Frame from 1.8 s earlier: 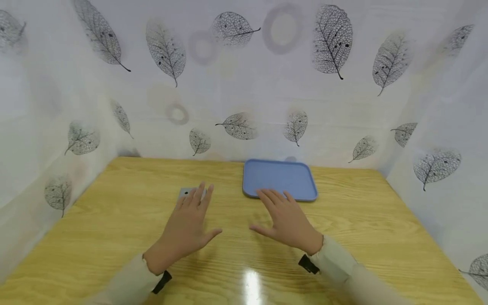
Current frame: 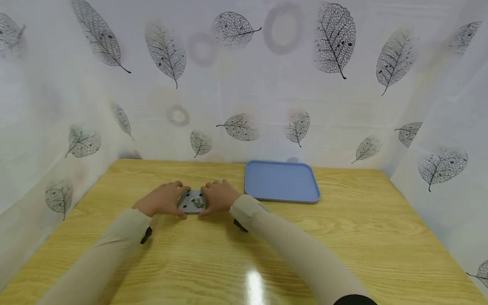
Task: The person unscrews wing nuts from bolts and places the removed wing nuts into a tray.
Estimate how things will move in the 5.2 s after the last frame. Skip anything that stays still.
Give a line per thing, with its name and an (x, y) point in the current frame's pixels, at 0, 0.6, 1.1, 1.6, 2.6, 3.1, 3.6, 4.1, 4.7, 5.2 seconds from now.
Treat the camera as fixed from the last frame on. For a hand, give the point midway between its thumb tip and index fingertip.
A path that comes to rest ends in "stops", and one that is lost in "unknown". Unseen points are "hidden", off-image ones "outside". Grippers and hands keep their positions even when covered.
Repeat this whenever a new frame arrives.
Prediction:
gray metal plate with holes and bolt: (192, 202) (193, 202) (193, 201) (194, 201) (212, 201) (224, 204) (233, 208) (237, 206) (241, 199) (238, 198)
metal wing nut: (198, 204) (199, 204) (199, 204) (200, 204) (221, 205) (235, 209) (245, 213) (250, 212) (255, 207) (253, 207)
left hand: (188, 204) (188, 203) (187, 204) (188, 204) (205, 204) (217, 206) (226, 210) (230, 209) (233, 202) (235, 197)
right hand: (200, 204) (202, 205) (202, 206) (203, 205) (224, 204) (237, 206) (242, 207) (243, 209) (247, 202) (242, 202)

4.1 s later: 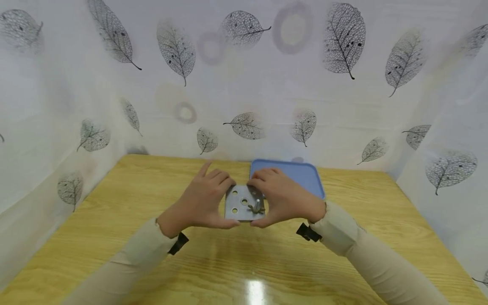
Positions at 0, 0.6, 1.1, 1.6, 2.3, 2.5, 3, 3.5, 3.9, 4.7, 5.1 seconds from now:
gray metal plate with holes and bolt: (245, 202) (248, 196) (246, 195) (245, 193) (247, 190) (246, 192) (246, 196) (247, 201) (244, 202) (251, 206) (250, 207)
metal wing nut: (256, 209) (261, 204) (260, 204) (257, 207) (255, 209) (255, 211) (254, 214) (256, 218) (251, 218) (260, 223) (259, 224)
left hand: (236, 205) (239, 198) (241, 194) (246, 192) (252, 193) (251, 196) (246, 203) (249, 205) (247, 204) (255, 207) (254, 208)
right hand: (249, 206) (253, 199) (248, 199) (245, 200) (242, 202) (242, 204) (243, 207) (246, 210) (256, 213) (259, 222) (260, 228)

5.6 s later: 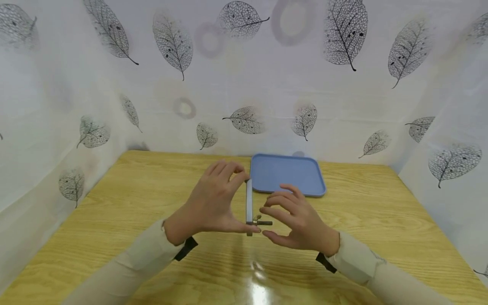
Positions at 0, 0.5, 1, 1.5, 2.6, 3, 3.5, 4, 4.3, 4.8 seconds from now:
right hand: (261, 224) (257, 223) (260, 226) (259, 226) (259, 234) (260, 227) (255, 227) (254, 228) (255, 228) (259, 224)

